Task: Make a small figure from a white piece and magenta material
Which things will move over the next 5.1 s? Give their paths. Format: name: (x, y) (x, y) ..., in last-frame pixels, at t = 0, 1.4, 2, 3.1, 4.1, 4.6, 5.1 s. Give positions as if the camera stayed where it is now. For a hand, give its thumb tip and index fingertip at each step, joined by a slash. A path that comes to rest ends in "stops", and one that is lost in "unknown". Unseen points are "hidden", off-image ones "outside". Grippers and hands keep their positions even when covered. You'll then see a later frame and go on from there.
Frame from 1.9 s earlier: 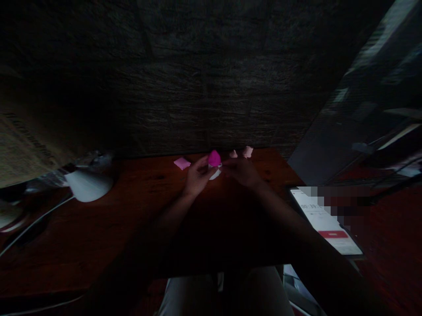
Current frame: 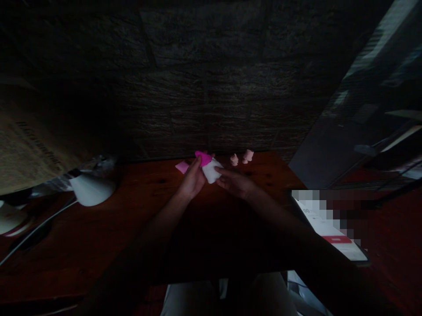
magenta cone-shaped piece: (204, 158) (203, 158) (212, 158) (215, 166) stops
soft white piece: (212, 171) (208, 174) (211, 174) (213, 180) stops
left hand: (203, 155)/(208, 155) (204, 158)/(202, 159) (208, 161)/(206, 157) (214, 166)/(213, 161) (213, 173)/(213, 162) stops
right hand: (214, 168)/(213, 164) (212, 171)/(215, 162) (215, 174)/(215, 169) (210, 178)/(214, 173) (213, 175)/(216, 175) stops

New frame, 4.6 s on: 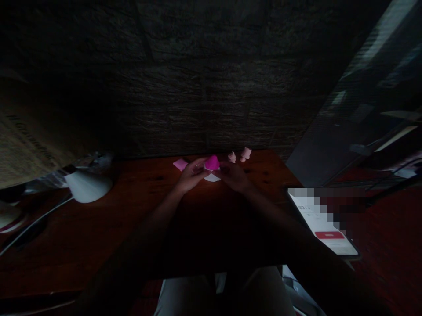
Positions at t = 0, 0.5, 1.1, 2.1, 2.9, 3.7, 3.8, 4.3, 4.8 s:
magenta cone-shaped piece: (212, 163) (213, 164) (215, 157) stops
left hand: (212, 172)/(211, 160) (212, 172)/(212, 160) (210, 167)/(205, 164) (209, 165)/(205, 162) (209, 164)/(207, 162) (209, 164)/(207, 162) (209, 163)/(207, 162) (212, 164)/(210, 163) (213, 166)/(211, 164)
right hand: (212, 172)/(213, 170) (213, 171)/(213, 169) (217, 167)/(217, 167) (218, 164)/(217, 164) (217, 165)/(217, 165) stops

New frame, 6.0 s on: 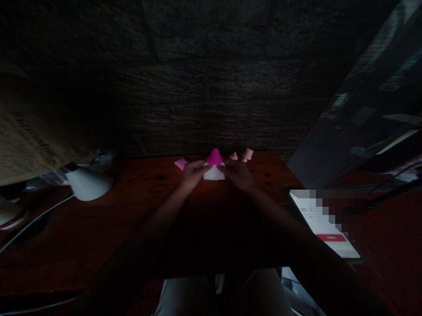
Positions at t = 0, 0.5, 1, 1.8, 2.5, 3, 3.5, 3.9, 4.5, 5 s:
magenta cone-shaped piece: (215, 157) (223, 159) (229, 159) (225, 161) (220, 167) (219, 167) (219, 168) (219, 168) stops
soft white piece: (214, 173) (215, 175) (210, 168) (207, 169) hidden hidden hidden hidden hidden (199, 161)
right hand: (216, 166)/(217, 167) (217, 159)/(217, 161) (220, 158)/(221, 161) (226, 148)/(220, 159) (218, 154)/(215, 164) (218, 154)/(213, 166) (217, 155)/(213, 166) (217, 155)/(214, 166) (218, 155)/(214, 165) (221, 155)/(217, 167)

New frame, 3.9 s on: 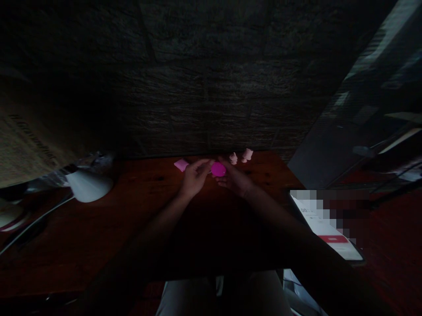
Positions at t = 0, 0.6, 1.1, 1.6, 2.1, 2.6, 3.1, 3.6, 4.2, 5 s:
magenta cone-shaped piece: (218, 169) (220, 168) (222, 169) (220, 169) (219, 171) (218, 171) (214, 166) (210, 164) stops
left hand: (215, 163)/(215, 163) (217, 166)/(216, 161) (219, 170)/(219, 163) (214, 162)/(218, 161) (217, 165)/(219, 165) (213, 162)/(217, 166) (215, 163)/(213, 158) (213, 162)/(210, 156) stops
right hand: (216, 156)/(213, 166) (218, 156)/(214, 166) (220, 156)/(216, 168) (218, 155)/(215, 168) (217, 157)/(214, 169) (216, 158)/(213, 169) (216, 156)/(213, 171) (213, 162)/(215, 166) (217, 162)/(216, 164) (213, 166)/(214, 165)

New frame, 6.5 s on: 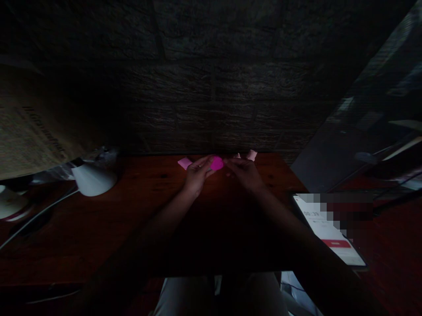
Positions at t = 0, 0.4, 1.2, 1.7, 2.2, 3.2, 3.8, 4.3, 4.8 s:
magenta cone-shaped piece: (216, 163) (217, 164) (222, 165) (224, 166) (227, 173) stops
soft white piece: hidden hidden (211, 170) (208, 168) (212, 160) (215, 165) (218, 167) (213, 168) (217, 166)
left hand: (214, 158)/(213, 156) (216, 160)/(215, 156) (214, 173)/(216, 167) (209, 168)/(205, 156) (211, 159)/(205, 154) (220, 164)/(216, 159) (220, 164)/(220, 157) (218, 160)/(218, 159) (224, 169)/(223, 157)
right hand: (222, 160)/(220, 166) (219, 163)/(220, 167) (224, 159)/(223, 162) (222, 169)/(225, 165) (223, 162)/(222, 158) (221, 165)/(221, 167) (225, 164)/(223, 165) (219, 169)/(213, 167) (222, 165)/(219, 167)

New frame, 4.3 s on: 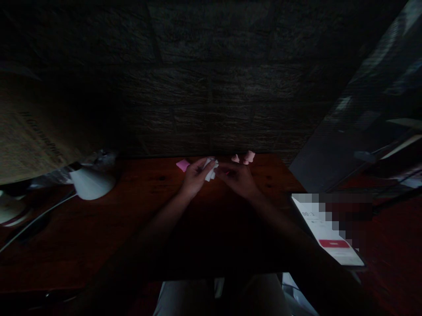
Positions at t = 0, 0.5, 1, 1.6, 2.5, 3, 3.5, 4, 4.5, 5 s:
soft white piece: (211, 169) (216, 168) (216, 169) (220, 178) (218, 165) stops
left hand: (216, 162)/(216, 161) (222, 171)/(221, 158) (220, 170)/(222, 167) (221, 175)/(226, 175) (220, 168)/(217, 159) (220, 170)/(214, 165) (215, 163)/(216, 159) (220, 169)/(218, 163) (220, 173)/(218, 164) (218, 167)/(220, 166)
right hand: (217, 171)/(211, 168) (220, 167)/(217, 168) (219, 168)/(219, 157) (219, 178)/(215, 172) (220, 163)/(218, 162) (222, 162)/(216, 160) (221, 166)/(219, 162) (221, 169)/(220, 162) (224, 168)/(221, 166) (221, 168)/(219, 166)

